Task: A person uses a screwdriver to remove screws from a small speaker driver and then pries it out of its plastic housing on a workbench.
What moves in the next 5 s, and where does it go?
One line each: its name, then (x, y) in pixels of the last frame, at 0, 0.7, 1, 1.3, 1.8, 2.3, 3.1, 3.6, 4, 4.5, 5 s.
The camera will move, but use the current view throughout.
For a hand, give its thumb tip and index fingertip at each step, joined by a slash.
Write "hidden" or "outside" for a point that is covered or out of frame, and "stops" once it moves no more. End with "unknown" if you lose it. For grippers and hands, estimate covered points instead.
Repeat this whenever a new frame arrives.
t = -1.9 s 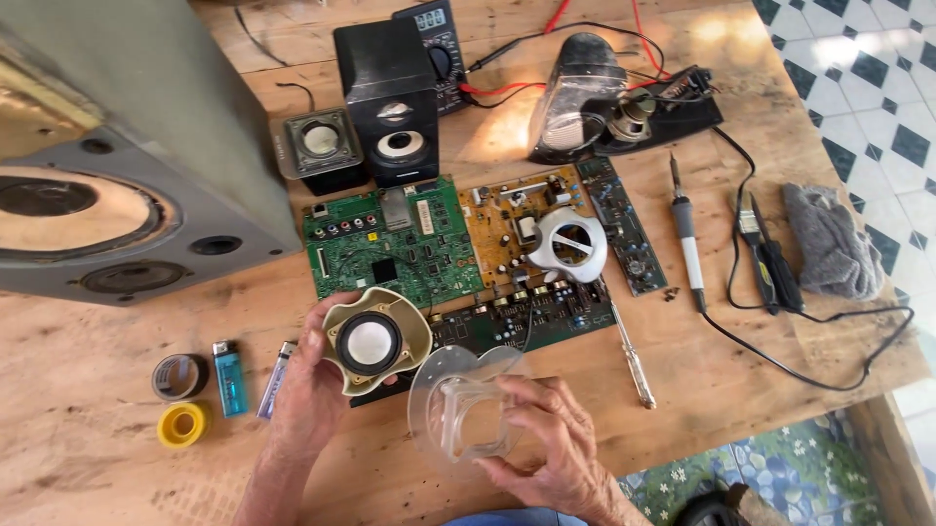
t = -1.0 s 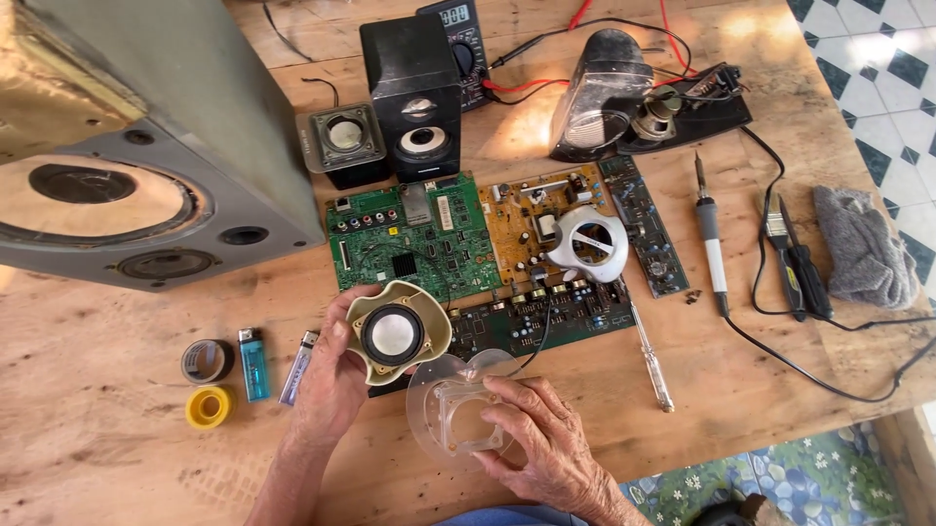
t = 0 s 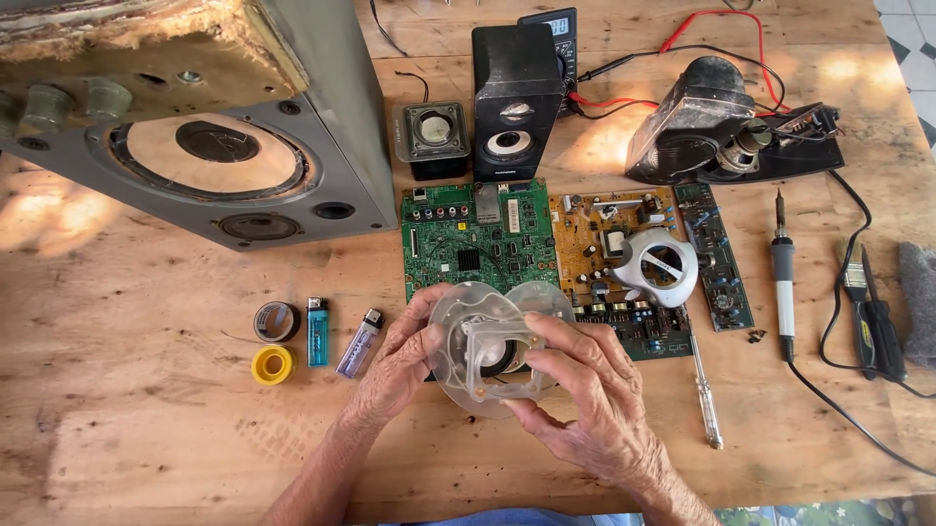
clear plastic speaker frame: (499, 348) (479, 340) (477, 341) stops
left hand: (439, 328)/(463, 297) (430, 319)/(466, 293) (431, 321)/(465, 296) (427, 314)/(462, 295) (428, 316)/(463, 294) (423, 318)/(462, 294) (440, 340)/(461, 292) (440, 336)/(460, 296) (442, 334)/(461, 294) (415, 327)/(463, 297) (417, 319)/(463, 298)
right hand: (505, 388)/(534, 356) (490, 376)/(505, 326) (491, 380)/(504, 327) (487, 372)/(499, 325) (487, 370)/(501, 326) (490, 367)/(499, 318) (488, 367)/(502, 314) (488, 367)/(497, 316) (483, 371)/(496, 318) (477, 372)/(494, 324) (482, 379)/(493, 327)

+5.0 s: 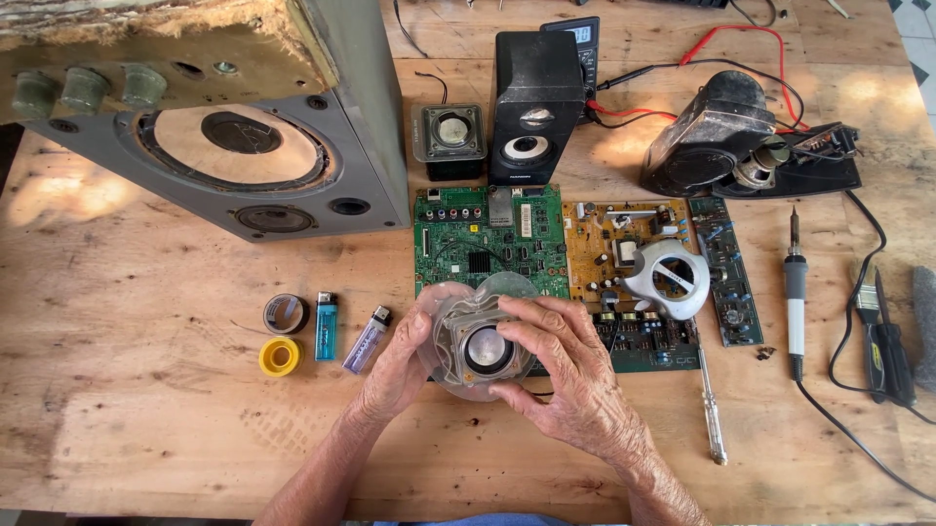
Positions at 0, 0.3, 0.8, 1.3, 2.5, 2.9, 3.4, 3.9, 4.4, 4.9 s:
left hand: (427, 317)/(473, 298) (427, 317)/(470, 296) (427, 318)/(473, 298) (429, 319)/(472, 298) (428, 319)/(473, 297) (428, 319)/(473, 297) (429, 319)/(472, 298) (426, 315)/(471, 295) (405, 303)/(472, 296) (412, 303)/(465, 291)
right hand: (489, 380)/(503, 329) (513, 371)/(516, 326) (558, 330)/(553, 313) (531, 348)/(536, 321) (492, 378)/(504, 326) (492, 375)/(503, 324) (489, 375)/(498, 325) (489, 372)/(494, 321) (493, 374)/(498, 330) (496, 368)/(519, 323)

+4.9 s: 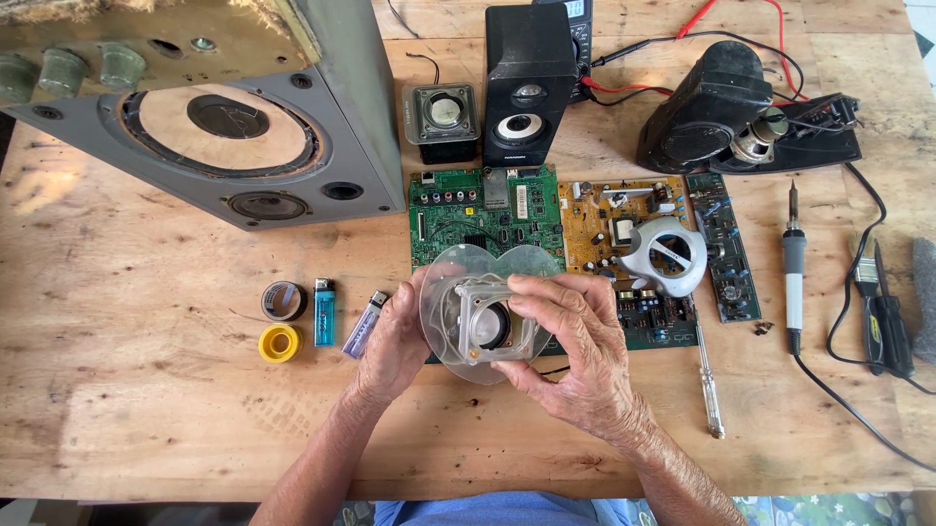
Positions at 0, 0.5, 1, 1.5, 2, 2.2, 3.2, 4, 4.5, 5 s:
small speaker driver in beige housing: (480, 323) (476, 320) (479, 322) (471, 320) (466, 319) (465, 318) (460, 315) (465, 315) (458, 312) (461, 309)
clear plastic speaker frame: (490, 314) (562, 272) (490, 305) (477, 306) (471, 310) (470, 308) (464, 314) (465, 321) (458, 320) (458, 313)
left hand: (406, 285)/(460, 273) (418, 292)/(461, 272) (426, 307)/(461, 274) (422, 307)/(456, 272) (420, 305)/(454, 274) (409, 298)/(451, 273) (406, 295)/(449, 271) (407, 298)/(450, 269) (404, 299)/(440, 267) (391, 289)/(439, 265)
right hand: (492, 347)/(513, 302) (554, 315)/(600, 270) (485, 346)/(516, 293) (505, 348)/(492, 302) (528, 307)/(507, 315) (534, 312)/(512, 318) (437, 333)/(454, 320) (486, 341)/(459, 326) (503, 331)/(462, 327) (487, 330)/(461, 326)

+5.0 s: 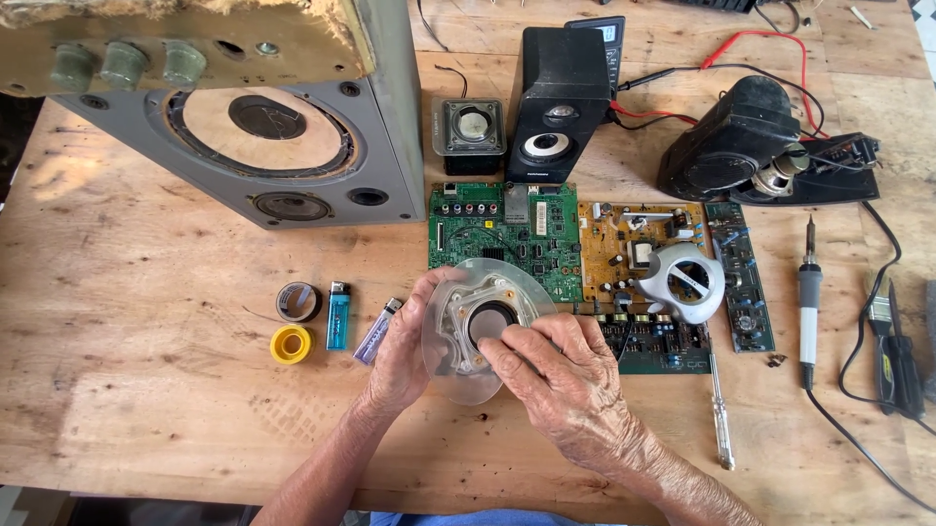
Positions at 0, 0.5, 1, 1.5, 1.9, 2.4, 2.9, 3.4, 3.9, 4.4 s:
left hand: (419, 298)/(465, 277) (425, 302)/(463, 278) (440, 312)/(465, 285) (448, 320)/(474, 286) (447, 320)/(475, 288) (470, 345)/(478, 284) (466, 336)/(474, 284) (451, 319)/(474, 284) (458, 325)/(474, 284) (458, 324)/(474, 283)
right hand: (514, 347)/(487, 341) (504, 355)/(485, 348) (492, 363)/(492, 335) (493, 372)/(523, 285) (501, 371)/(515, 303) (499, 365)/(520, 299) (504, 367)/(525, 298) (511, 366)/(530, 296) (737, 273)/(734, 258) (691, 284)/(700, 273)

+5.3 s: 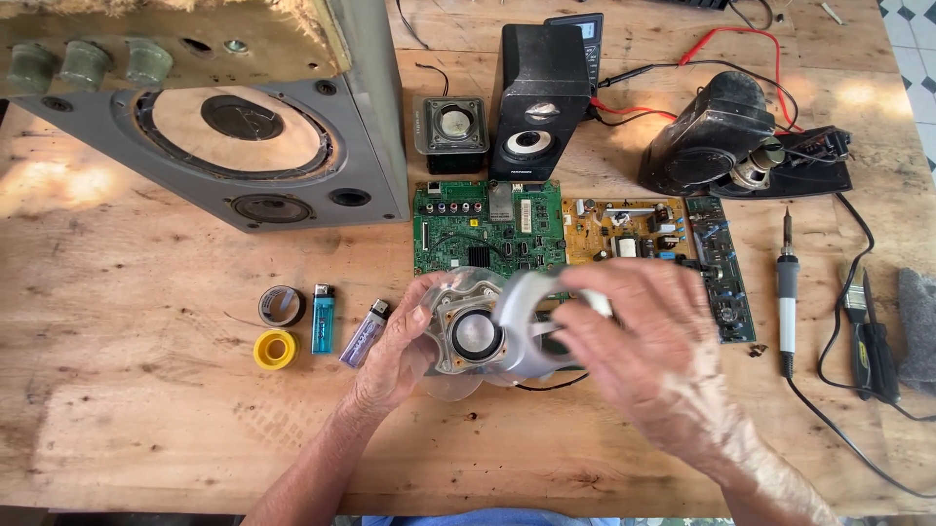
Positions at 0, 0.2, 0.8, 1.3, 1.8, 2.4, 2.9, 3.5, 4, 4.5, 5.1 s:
silver speaker front cover: (547, 321) (486, 343) (471, 342) (467, 343) (465, 340) (506, 311) (709, 290) (740, 291) (729, 270) (699, 265) (698, 267)
left hand: (428, 311)/(458, 283) (420, 310)/(455, 284) (421, 311)/(455, 286) (428, 317)/(456, 287) (427, 308)/(457, 287) (421, 306)/(454, 282) (439, 317)/(455, 281) stops
right hand: (556, 321)/(560, 301) (509, 324)/(498, 329) (497, 326)/(485, 332) (489, 329)/(482, 333) (484, 326)/(477, 331) (518, 311)/(524, 291) (719, 285)/(735, 284) (748, 287)/(752, 279) (735, 267)/(743, 263) (721, 271)/(711, 253) (787, 353)/(779, 343)

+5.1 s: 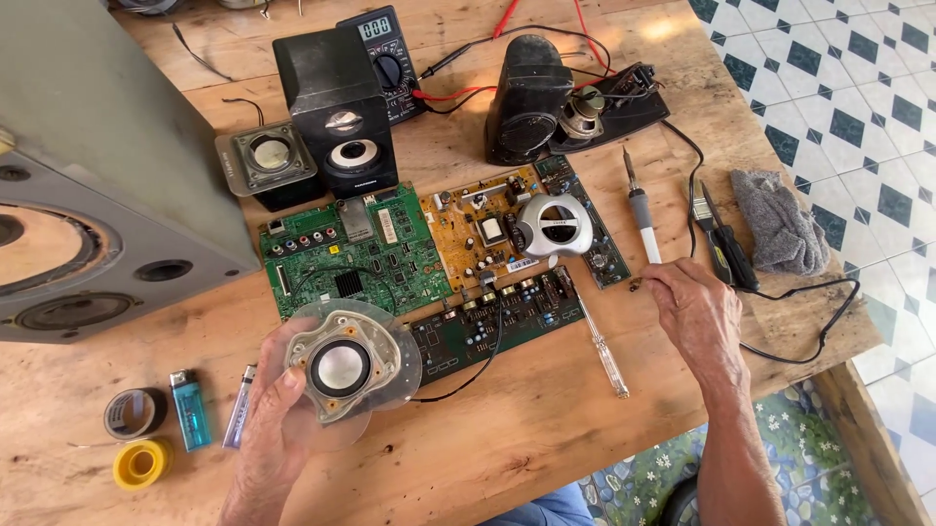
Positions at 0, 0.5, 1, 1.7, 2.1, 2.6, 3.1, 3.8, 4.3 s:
small speaker driver in beige housing: (341, 364) (339, 363) (344, 365) (349, 375) (353, 377) (358, 373) (358, 341) (360, 341) (349, 331)
clear plastic speaker frame: (344, 368) (340, 368) (347, 369) (348, 378) (352, 380) (358, 378) (362, 348) (362, 348) (352, 340)
small dark screw: (638, 281) (631, 280) (657, 282) hidden hidden hidden (311, 340) hidden hidden
left hand: (296, 373)/(315, 324) (301, 374)/(308, 328) (301, 373)/(313, 326) (316, 395)/(316, 329) (324, 394)/(323, 330) (321, 382)/(326, 319) (320, 355)/(327, 298) (321, 349)/(331, 298) (318, 346)/(321, 296)
right hand: (652, 280)/(644, 273) (642, 285)/(636, 277) (657, 282)/(661, 275) (315, 360)/(323, 352) (323, 358)/(344, 350) (358, 337)/(346, 340) (311, 336)/(320, 328) (332, 305)/(334, 319) (421, 283)/(425, 281)

